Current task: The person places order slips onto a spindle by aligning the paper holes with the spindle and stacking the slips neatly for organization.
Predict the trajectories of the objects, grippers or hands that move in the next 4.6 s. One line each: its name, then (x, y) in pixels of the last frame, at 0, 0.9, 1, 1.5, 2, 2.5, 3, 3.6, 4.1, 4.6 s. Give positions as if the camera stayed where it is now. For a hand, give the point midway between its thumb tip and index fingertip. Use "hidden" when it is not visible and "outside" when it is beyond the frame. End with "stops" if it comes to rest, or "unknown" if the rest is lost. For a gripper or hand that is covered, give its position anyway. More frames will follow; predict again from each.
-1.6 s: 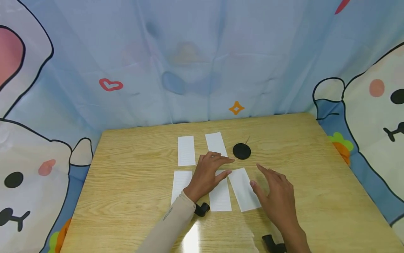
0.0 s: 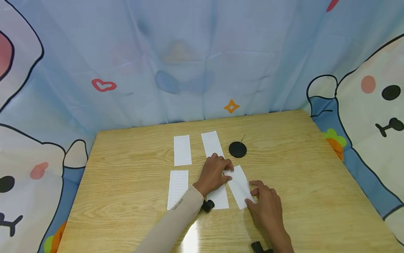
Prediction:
white lined order slip: (241, 187) (241, 186) (241, 186) (243, 185) (246, 182) (252, 172) (252, 165) (253, 157) (256, 146) (257, 139)
left hand: (243, 173) (242, 174) (242, 174) (243, 174) (243, 169) (245, 163) (245, 161) (247, 156) (249, 147) (250, 140)
right hand: (258, 190) (257, 192) (258, 192) (261, 191) (267, 186) (268, 182) (274, 170) (278, 157) (280, 146) (281, 138)

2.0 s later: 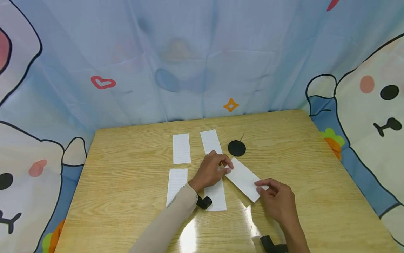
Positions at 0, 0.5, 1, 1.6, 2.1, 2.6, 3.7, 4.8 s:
white lined order slip: (245, 180) (251, 171) (251, 164) (252, 155) (255, 145) (256, 138) (258, 125) (255, 128)
left hand: (242, 168) (244, 162) (244, 159) (246, 154) (248, 146) (250, 139) (252, 126) (250, 129)
right hand: (265, 184) (267, 181) (273, 169) (277, 156) (279, 145) (281, 137) (282, 123) (278, 129)

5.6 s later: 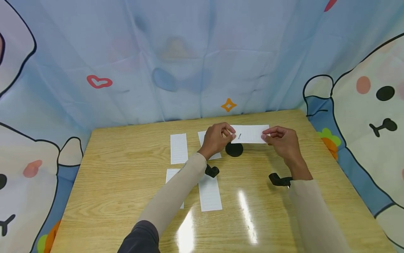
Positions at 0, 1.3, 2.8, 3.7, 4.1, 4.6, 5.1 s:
white lined order slip: (249, 134) (246, 143) (245, 147) stops
left hand: (246, 134) (242, 142) (241, 145) (240, 144) (239, 146) (237, 148) (234, 151)
right hand: (272, 134) (266, 144) (265, 148) (265, 146) (262, 146) (257, 152) (255, 158)

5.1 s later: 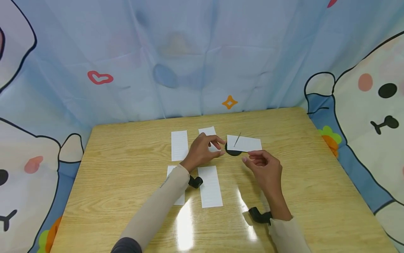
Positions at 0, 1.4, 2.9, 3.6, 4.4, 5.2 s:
left hand: (235, 148) (225, 159) (221, 166) (223, 170) (223, 170) (222, 167)
right hand: (256, 155) (241, 174) (223, 191) (224, 194) stops

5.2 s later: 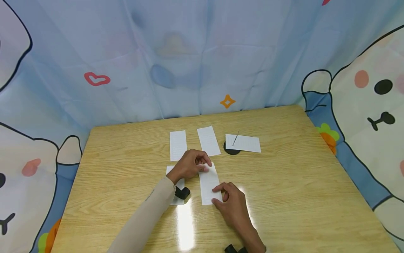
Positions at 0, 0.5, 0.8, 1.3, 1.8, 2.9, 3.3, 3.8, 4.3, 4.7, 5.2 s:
white lined order slip: (210, 183) (210, 182) (212, 181) (216, 180) (219, 179) (227, 173) (231, 170) (235, 165) (238, 160) (240, 153) (243, 148)
left hand: (221, 167) (220, 165) (220, 165) (220, 165) (220, 165) (224, 165) (227, 162) (230, 159) (232, 155) (234, 150) (237, 146)
right hand: (224, 194) (224, 195) (228, 193) (233, 189) (238, 186) (252, 172) (255, 167) (260, 162) (263, 156) (265, 150) (268, 145)

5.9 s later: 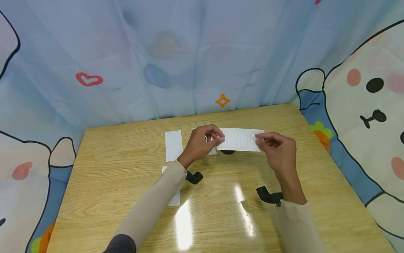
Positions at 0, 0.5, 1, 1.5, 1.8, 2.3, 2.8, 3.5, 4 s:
white lined order slip: (241, 140) (243, 136) (244, 134) (244, 132) (245, 130) (245, 129) (246, 127) stops
left hand: (235, 138) (237, 135) (238, 134) (238, 132) (238, 130) (239, 129) (241, 126) stops
right hand: (266, 138) (268, 133) (269, 131) (269, 130) (269, 129) (269, 127) (270, 124) (270, 122) (267, 125)

